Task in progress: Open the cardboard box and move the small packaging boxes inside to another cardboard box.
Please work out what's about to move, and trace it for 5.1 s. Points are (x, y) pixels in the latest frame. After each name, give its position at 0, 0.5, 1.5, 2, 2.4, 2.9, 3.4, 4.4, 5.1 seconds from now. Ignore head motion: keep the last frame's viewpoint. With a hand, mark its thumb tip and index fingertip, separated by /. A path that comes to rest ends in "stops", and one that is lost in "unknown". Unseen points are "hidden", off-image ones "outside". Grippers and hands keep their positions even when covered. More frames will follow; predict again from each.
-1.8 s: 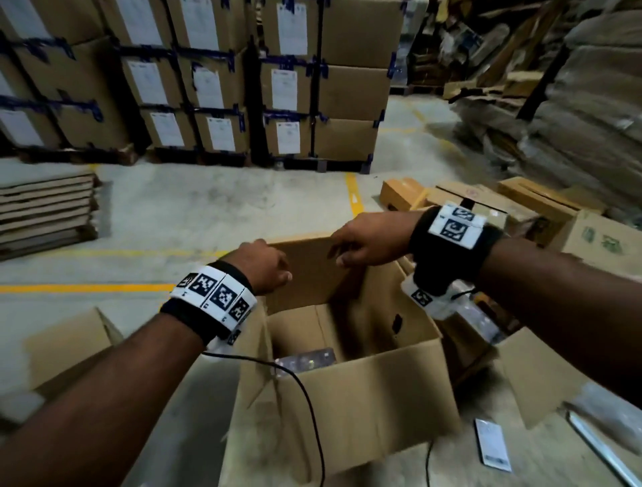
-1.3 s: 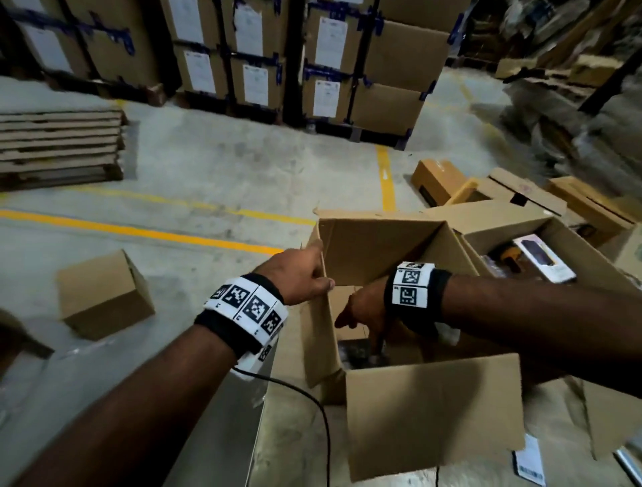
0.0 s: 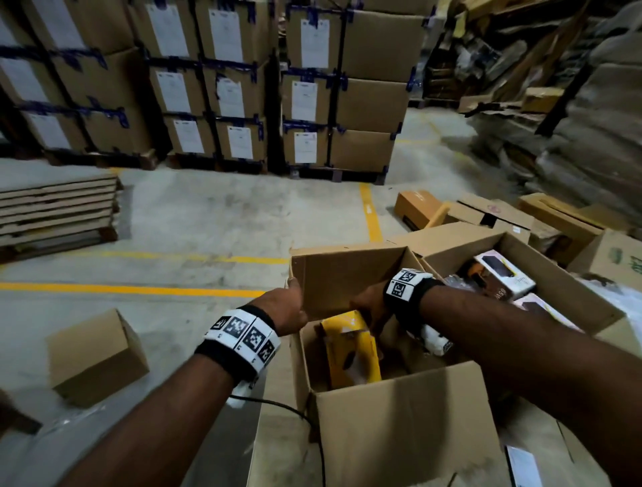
yellow charger box: (351, 348) (352, 365) (327, 272) (328, 271) (324, 267) (331, 199) (464, 229) (471, 247) (463, 242)
yellow charger box: hidden hidden (354, 332) (350, 343) (369, 326) (404, 294) (574, 277) (541, 329) (514, 337)
left hand: (303, 310)/(291, 272) (303, 309)/(291, 272) (321, 270)/(318, 263) (319, 270)/(311, 263) (317, 266)/(312, 266) (318, 197)/(325, 202) (442, 223)/(436, 229) (457, 242)/(435, 241) (448, 237)/(431, 239)
right hand: (368, 335)/(357, 309) (340, 360)/(325, 326) (383, 274)/(382, 272) (352, 322)/(354, 300) unknown

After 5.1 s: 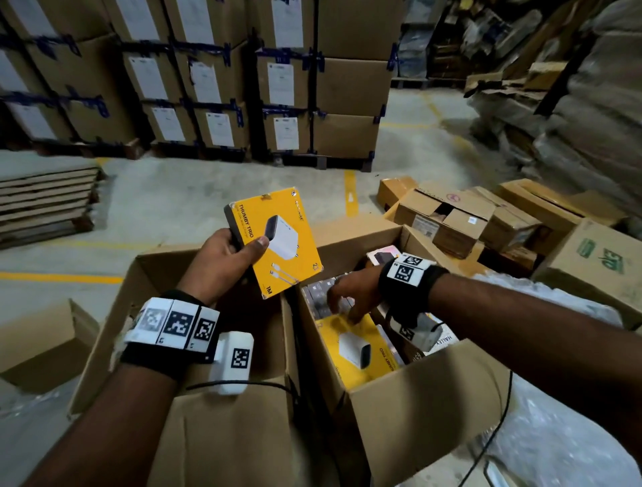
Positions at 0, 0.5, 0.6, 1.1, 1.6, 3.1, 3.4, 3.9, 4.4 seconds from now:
yellow charger box: (275, 242) (274, 242) (277, 242) (291, 238) (281, 245) (335, 281) (337, 292) (316, 298) (316, 298)
yellow charger box: (355, 348) (356, 325) (356, 311) (365, 337) (368, 353) stops
left hand: (265, 235)/(260, 237) (263, 235)/(259, 235) (266, 233)/(261, 232) (282, 230)/(275, 230) (271, 239)/(264, 237) (309, 294)/(296, 291) (308, 294)/(297, 296) (309, 291)/(300, 290) (308, 306)/(297, 300)
right hand: (348, 322)/(333, 309) (334, 304)/(336, 283) (346, 286)/(351, 265) (374, 305)/(362, 297) (354, 318)/(351, 325) (351, 273)/(355, 271) (359, 288)/(375, 290) (379, 338)/(379, 323) (376, 311)/(366, 301)

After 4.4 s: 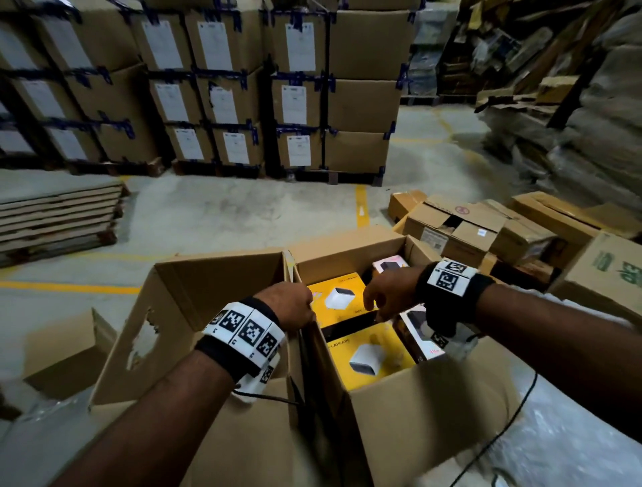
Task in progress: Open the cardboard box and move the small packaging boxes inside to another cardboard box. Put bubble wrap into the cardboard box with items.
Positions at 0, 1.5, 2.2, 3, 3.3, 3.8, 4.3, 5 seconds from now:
cardboard box with torn side hole: (201, 346) (159, 317) (185, 309) stops
open cardboard packing box: (391, 356) (312, 361) (324, 364) (345, 369) (349, 377) stops
small bubble wrap piece: hidden (533, 338) (533, 338) (533, 338) (539, 349) (545, 309) (505, 205) (339, 332)
left hand: (312, 311)/(302, 306) (228, 323)/(231, 297) (300, 387)/(278, 323) (421, 429)/(424, 346) (436, 425)/(451, 356) (554, 403)/(518, 282) (553, 204)/(533, 165) (319, 313)/(305, 284)
right hand: (378, 318)/(370, 308) (278, 390)/(293, 381) (389, 353)/(410, 338) (506, 377)/(544, 326) (639, 437)/(612, 393) outside (607, 298)/outside (392, 352)/(371, 338)

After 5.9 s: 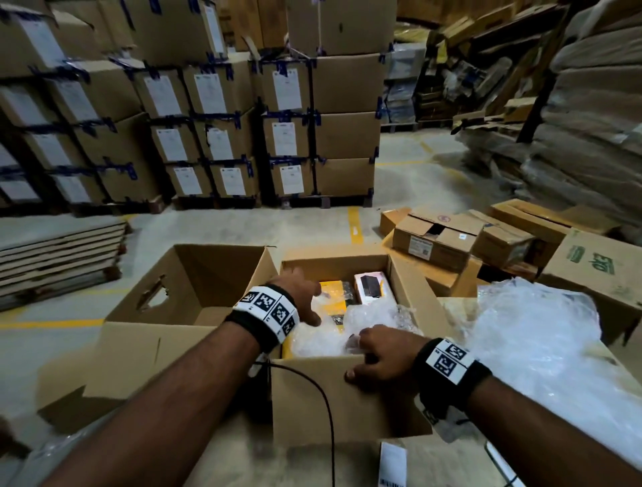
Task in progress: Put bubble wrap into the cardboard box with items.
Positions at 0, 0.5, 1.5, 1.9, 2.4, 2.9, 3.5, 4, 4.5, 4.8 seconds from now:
small bubble wrap piece: (351, 326) (365, 321) (338, 315) (347, 310) (392, 286) (391, 296) (387, 293) (388, 298) (399, 289) (399, 296)
left hand: (320, 322)/(317, 290) (319, 347)/(307, 331) (286, 295)/(299, 286) (290, 280)/(301, 276) (373, 231)/(375, 228) (376, 260)/(385, 260) (376, 290)/(378, 296) (352, 324)/(354, 260) (400, 260)/(387, 251) (388, 263)/(396, 259)
right hand: (345, 376)/(353, 351) (345, 350)/(358, 351) (352, 282)/(373, 286) (333, 286)/(365, 267) (389, 282)/(390, 276) (351, 327)/(374, 326) (359, 325)/(386, 303) (349, 325)/(383, 309) (365, 320)/(360, 321) (361, 322)/(369, 316)

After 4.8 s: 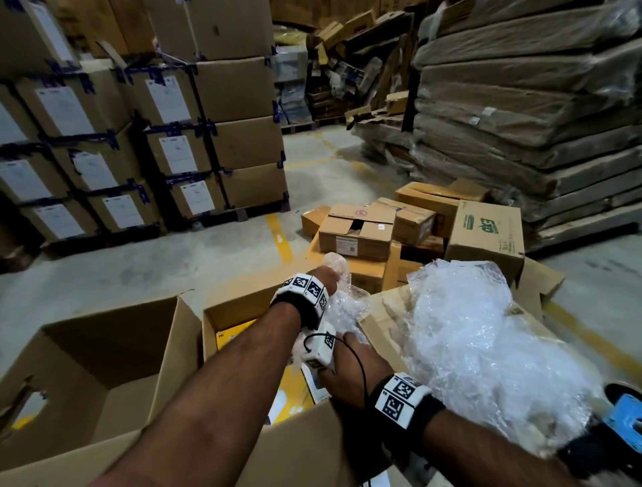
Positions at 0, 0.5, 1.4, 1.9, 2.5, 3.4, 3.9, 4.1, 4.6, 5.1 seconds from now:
small bubble wrap piece: (341, 306) (345, 303) (342, 305) (331, 317) (327, 324) (325, 339) (330, 343) (329, 341) (328, 345) (325, 339)
left hand: (325, 282)/(331, 274) (329, 291)/(323, 291) (328, 319)/(324, 321) (326, 300)/(321, 298) (334, 280)/(328, 265) (343, 313)/(341, 308) (336, 304)/(326, 284) (337, 303)/(318, 269) (330, 294)/(321, 288) (333, 294)/(324, 290)
right hand: (313, 362)/(320, 349) (325, 358)/(329, 314) (317, 372)/(323, 336) (305, 363)/(334, 339) (308, 379)/(331, 332) (309, 366)/(325, 357) (305, 381)/(322, 361) (308, 379)/(328, 344) (302, 377)/(339, 342) (321, 373)/(329, 367)

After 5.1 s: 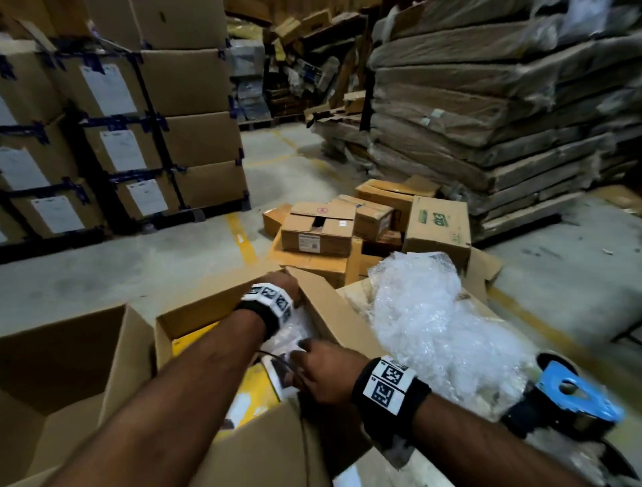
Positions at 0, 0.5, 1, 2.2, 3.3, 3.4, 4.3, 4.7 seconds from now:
small bubble wrap piece: (291, 336) (278, 306) stops
large bubble wrap piece: (441, 326) (441, 326) (440, 292) (241, 360) (234, 388) (231, 390) (247, 374) (253, 382)
left hand: (297, 291)/(289, 288) (359, 360)/(336, 333) (399, 307)/(376, 265) (212, 382)/(193, 329) (207, 457)/(194, 392) (202, 447)/(187, 400) (204, 377)/(204, 378) (251, 362)/(240, 344)
right hand: (287, 370)/(295, 364) (419, 311)/(435, 285) (454, 258)/(440, 239) (289, 316)/(256, 313) (283, 434)/(280, 397) (284, 434)/(279, 399) stops

